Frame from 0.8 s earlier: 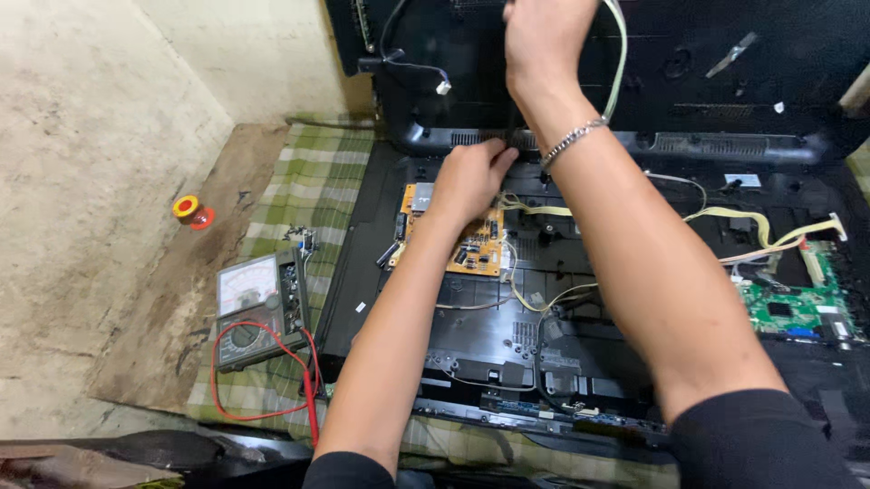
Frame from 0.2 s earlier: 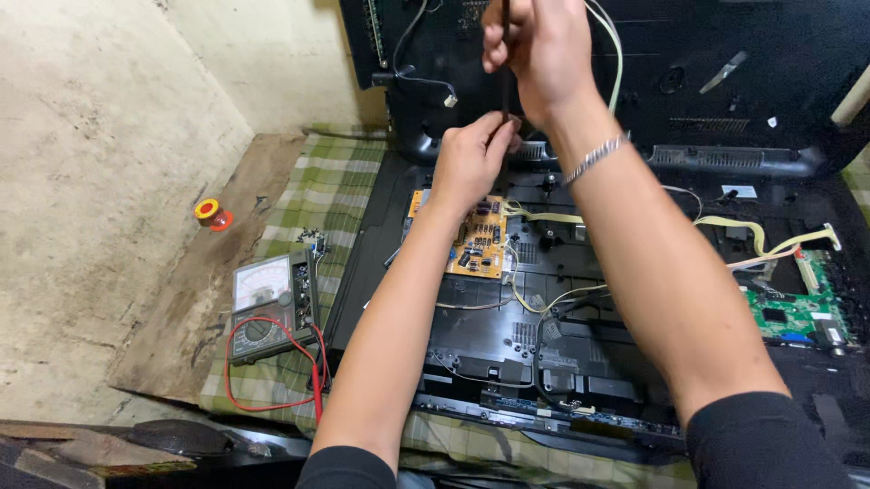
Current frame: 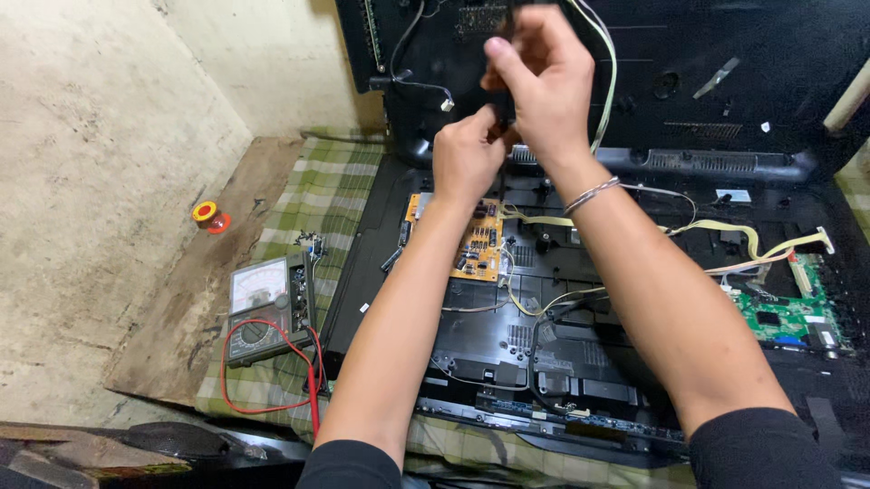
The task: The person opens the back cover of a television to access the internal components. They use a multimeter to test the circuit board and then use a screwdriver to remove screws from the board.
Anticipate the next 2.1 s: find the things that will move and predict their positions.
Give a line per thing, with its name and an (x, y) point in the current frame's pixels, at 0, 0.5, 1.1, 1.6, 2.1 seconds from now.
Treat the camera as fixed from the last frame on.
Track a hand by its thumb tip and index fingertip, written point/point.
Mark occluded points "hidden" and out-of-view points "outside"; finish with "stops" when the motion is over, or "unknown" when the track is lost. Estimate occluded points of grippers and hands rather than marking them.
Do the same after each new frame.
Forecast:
long black screwdriver: (507, 88) (524, 95) (528, 92) (558, 98) outside
left hand: (518, 125)/(493, 136) (527, 124)/(502, 130) (525, 167)/(503, 142) (507, 195)/(497, 192) (488, 173)/(478, 179)
right hand: (494, 37)/(505, 28) (517, 44)/(517, 29) (514, 71)/(511, 41) (557, 30)/(540, 16) outside

